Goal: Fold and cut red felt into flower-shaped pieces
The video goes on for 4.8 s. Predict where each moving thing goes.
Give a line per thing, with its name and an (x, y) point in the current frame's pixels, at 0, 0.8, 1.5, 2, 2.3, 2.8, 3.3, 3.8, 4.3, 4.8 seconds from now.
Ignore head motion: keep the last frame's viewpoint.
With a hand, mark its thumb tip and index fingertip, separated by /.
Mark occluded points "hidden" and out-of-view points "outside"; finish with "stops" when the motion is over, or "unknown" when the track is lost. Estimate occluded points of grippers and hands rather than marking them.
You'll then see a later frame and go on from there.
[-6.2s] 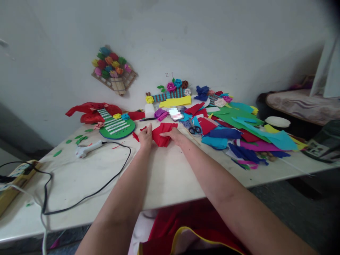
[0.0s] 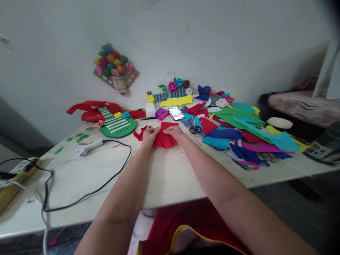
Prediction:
red felt piece: (164, 140) (164, 139) (164, 140) (164, 139) (164, 138) (164, 138) (159, 133) (155, 130) (158, 131) (160, 134)
left hand: (161, 128)/(157, 134) (162, 130)/(160, 133) (159, 128)/(156, 134) (159, 127)/(154, 135) (160, 127)/(153, 134) (160, 126)/(154, 134) (152, 125)/(151, 127) (144, 124)/(145, 126) (150, 124)/(148, 125) (155, 127)/(154, 131)
right hand: (162, 131)/(164, 131) (162, 131)/(164, 132) (162, 131)/(164, 133) (162, 130)/(164, 133) (163, 130)/(165, 133) (162, 130)/(164, 131) (163, 124)/(161, 130) (152, 139)/(152, 137) (159, 134)/(159, 134) (160, 132)/(163, 134)

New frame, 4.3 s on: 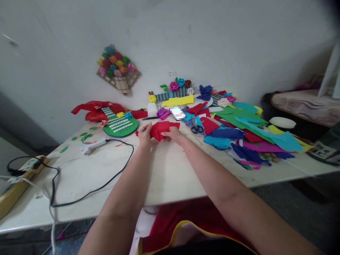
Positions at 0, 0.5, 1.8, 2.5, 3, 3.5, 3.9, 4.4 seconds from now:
left hand: (152, 124)/(150, 125) (157, 126)/(156, 130) (157, 129)/(156, 130) (158, 128)/(156, 130) (157, 129)/(156, 130) (157, 128)/(156, 129) (160, 128)/(158, 131) (159, 128)/(158, 131)
right hand: (161, 133)/(161, 134) (162, 132)/(165, 133) (166, 127)/(167, 131) (167, 128)/(164, 125) (169, 130)/(164, 129) (165, 129)/(164, 129) (163, 131)/(163, 130) (165, 129)/(166, 131)

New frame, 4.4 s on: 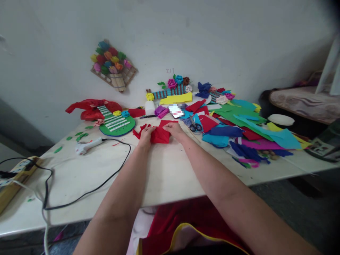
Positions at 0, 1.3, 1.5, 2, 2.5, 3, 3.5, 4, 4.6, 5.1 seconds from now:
left hand: (156, 127)/(155, 129) (158, 126)/(158, 129) (159, 127)/(157, 131) (161, 128)/(159, 131) (160, 128)/(157, 132) (162, 128)/(158, 132) (156, 125)/(156, 123) (159, 130)/(157, 125) (160, 131)/(158, 128) (161, 132)/(159, 129)

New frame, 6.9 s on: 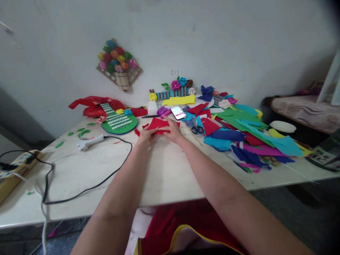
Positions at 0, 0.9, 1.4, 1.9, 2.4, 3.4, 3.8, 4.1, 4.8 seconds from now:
left hand: (158, 129)/(154, 124) (159, 131)/(156, 125) (158, 126)/(158, 125) (163, 129)/(162, 126) (163, 129)/(162, 128) (159, 127)/(158, 126) stops
right hand: (164, 132)/(158, 130) (161, 131)/(162, 131) (162, 131)/(164, 131) (163, 130)/(166, 132) (163, 129)/(165, 132) (163, 128)/(166, 128) (164, 126)/(167, 127) (165, 125)/(167, 118) (162, 126)/(163, 128)

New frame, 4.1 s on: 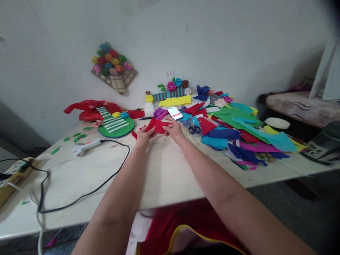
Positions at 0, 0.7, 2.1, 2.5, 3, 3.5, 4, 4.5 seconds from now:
right hand: (162, 126)/(163, 120) (159, 128)/(160, 129) (161, 126)/(163, 128) stops

